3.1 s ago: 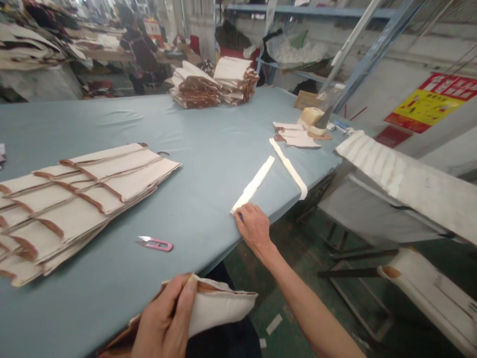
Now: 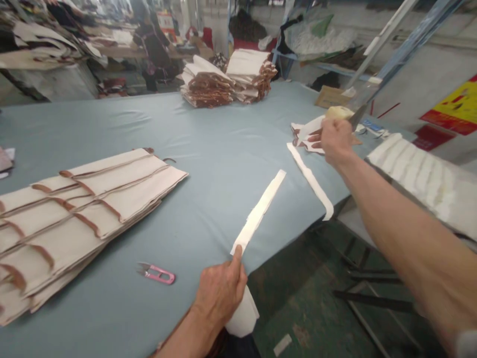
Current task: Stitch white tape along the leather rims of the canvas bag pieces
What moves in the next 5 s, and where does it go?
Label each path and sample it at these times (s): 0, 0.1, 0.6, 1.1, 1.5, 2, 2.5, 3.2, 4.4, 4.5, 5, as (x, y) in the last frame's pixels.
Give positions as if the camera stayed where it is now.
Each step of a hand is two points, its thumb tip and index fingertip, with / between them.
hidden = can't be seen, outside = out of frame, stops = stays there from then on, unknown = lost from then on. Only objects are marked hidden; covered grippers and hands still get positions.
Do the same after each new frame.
cream canvas bag piece with brown leather rim: (240, 314) (241, 314) outside outside outside outside hidden outside hidden hidden hidden
white tape strip: hidden (303, 129) (135, 266) outside outside outside outside outside hidden hidden outside
left hand: (237, 267)/(239, 245) (237, 267)/(238, 243) (234, 313)/(241, 289) unknown

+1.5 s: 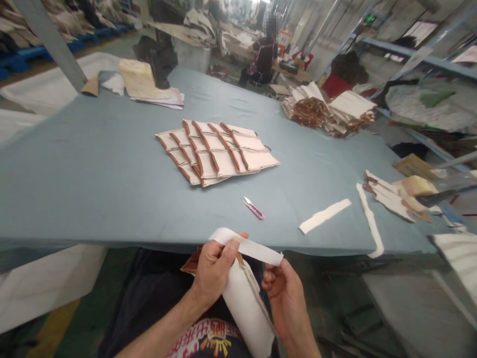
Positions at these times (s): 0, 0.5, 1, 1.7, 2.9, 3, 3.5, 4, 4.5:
cream canvas bag piece with brown leather rim: (240, 296) (236, 299) (243, 320) (219, 304) (210, 284) (210, 285) (221, 284) (228, 283) (233, 288)
white tape strip: (247, 247) (225, 253) (235, 259) (226, 269) (220, 268) (219, 267) (227, 264) (233, 264) (232, 267)
left hand: (241, 238)/(247, 241) (233, 254)/(239, 259) (247, 265)/(231, 295) (213, 272)/(205, 293) (212, 257)/(195, 284) (211, 258)/(195, 285) (220, 257)/(205, 281) (223, 256)/(221, 279) (230, 267)/(226, 279)
right hand: (279, 257)/(272, 263) (282, 263)/(276, 260) (234, 258)/(229, 262) (229, 256)/(226, 272) (219, 259)/(226, 274) (218, 259)/(226, 273) (227, 256)/(233, 269) (231, 256)/(237, 267) (229, 258)/(233, 266)

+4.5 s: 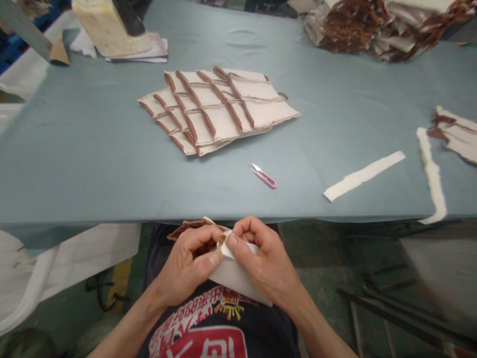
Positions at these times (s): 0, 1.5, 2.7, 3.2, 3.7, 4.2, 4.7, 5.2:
cream canvas bag piece with brown leather rim: (230, 271) (205, 300) (188, 319) (194, 317) (184, 323) (171, 339) (191, 319) (211, 323)
white tape strip: (230, 247) (216, 284) (207, 295) (207, 293) (197, 302) (197, 325) (201, 298) (215, 296)
left hand: (225, 249)/(222, 261) (194, 255)/(185, 273) (168, 257)/(175, 267) (174, 264)/(196, 264) (171, 271)/(189, 272) (157, 263)/(164, 292) (173, 265)/(183, 276) (221, 254)/(185, 277)
right hand: (225, 238)/(232, 245) (219, 238)/(225, 246) (189, 261)/(209, 263) (184, 270)/(206, 270) (187, 263)/(197, 268) (202, 277)/(204, 295) (207, 261)/(205, 278) (216, 263)/(230, 285)

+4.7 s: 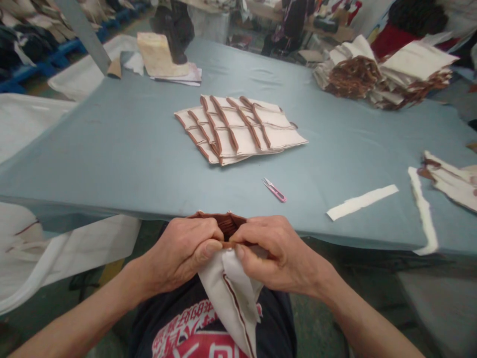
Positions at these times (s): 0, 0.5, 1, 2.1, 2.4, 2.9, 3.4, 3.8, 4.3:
cream canvas bag piece with brown leather rim: (230, 288) (252, 287) (256, 281) (231, 270) (225, 267) (253, 282) (251, 274) (246, 279) (233, 269)
white tape strip: (237, 273) (253, 269) (257, 264) (219, 279) (208, 284) (217, 290) (227, 296) (229, 303) (204, 292)
left hand: (222, 240)/(217, 257) (265, 233)/(226, 254) (257, 229)/(228, 253) unknown
right hand: (241, 246)/(237, 261) (253, 245)/(260, 266) (257, 248)/(256, 262) (252, 283)/(249, 248) (252, 256)/(261, 250) (246, 263)/(259, 250) (249, 245)/(259, 243) (248, 245)/(259, 245) (234, 238)/(245, 243)

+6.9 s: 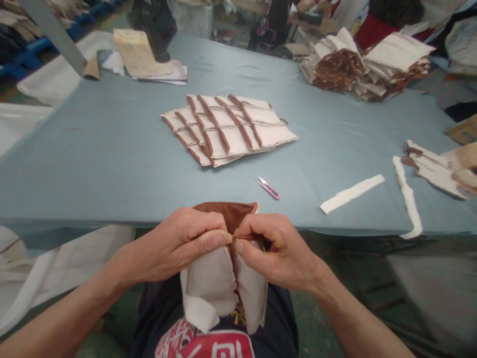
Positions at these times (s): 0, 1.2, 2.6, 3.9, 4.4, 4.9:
cream canvas bag piece with brown leather rim: (225, 271) (241, 280) (253, 288) (238, 299) (241, 285) (254, 287)
white tape strip: (198, 308) (211, 320) hidden hidden hidden hidden
left hand: (231, 235)/(211, 258) (230, 256)/(194, 286) (242, 241)/(234, 256) (228, 245)/(223, 262) (230, 248)/(242, 247) (239, 243)/(237, 252)
right hand: (236, 241)/(243, 256) (271, 232)/(262, 235) (249, 255)/(258, 254) (244, 247)/(252, 251) (240, 242)/(247, 243) (260, 246)/(262, 254)

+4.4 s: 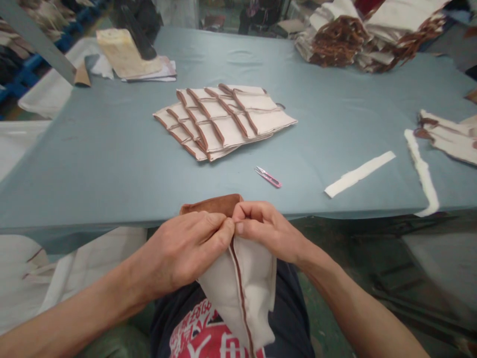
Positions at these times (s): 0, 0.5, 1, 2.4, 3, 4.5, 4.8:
cream canvas bag piece with brown leather rim: (237, 273) (251, 275) (263, 267) (217, 274) (230, 282) (279, 257) (278, 261)
left hand: (224, 238)/(238, 236) (234, 233)/(233, 242) (257, 229)/(238, 245) (196, 234)/(182, 256) (170, 235)/(147, 262) (267, 218)/(267, 228) (264, 221)/(268, 234)
right hand: (235, 231)/(243, 233) (256, 234)/(258, 242) (264, 233)/(270, 243) (231, 220)/(246, 224) (274, 218)/(276, 223) (272, 220)/(279, 226) (270, 222)/(284, 229)

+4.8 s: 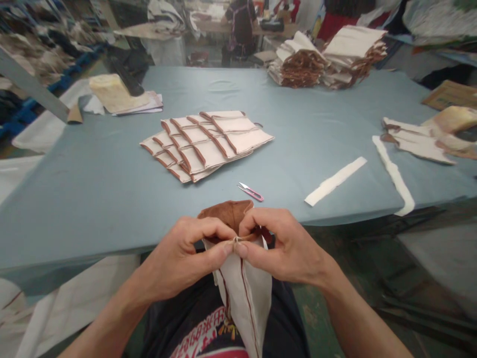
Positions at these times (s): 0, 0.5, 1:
cream canvas bag piece with brown leather rim: (242, 280) (227, 286) (218, 288)
left hand: (231, 242)/(236, 254) (221, 247)/(225, 263) (206, 253)/(195, 271)
right hand: (234, 243)/(248, 248) (232, 245)/(236, 256) (216, 251)/(224, 261)

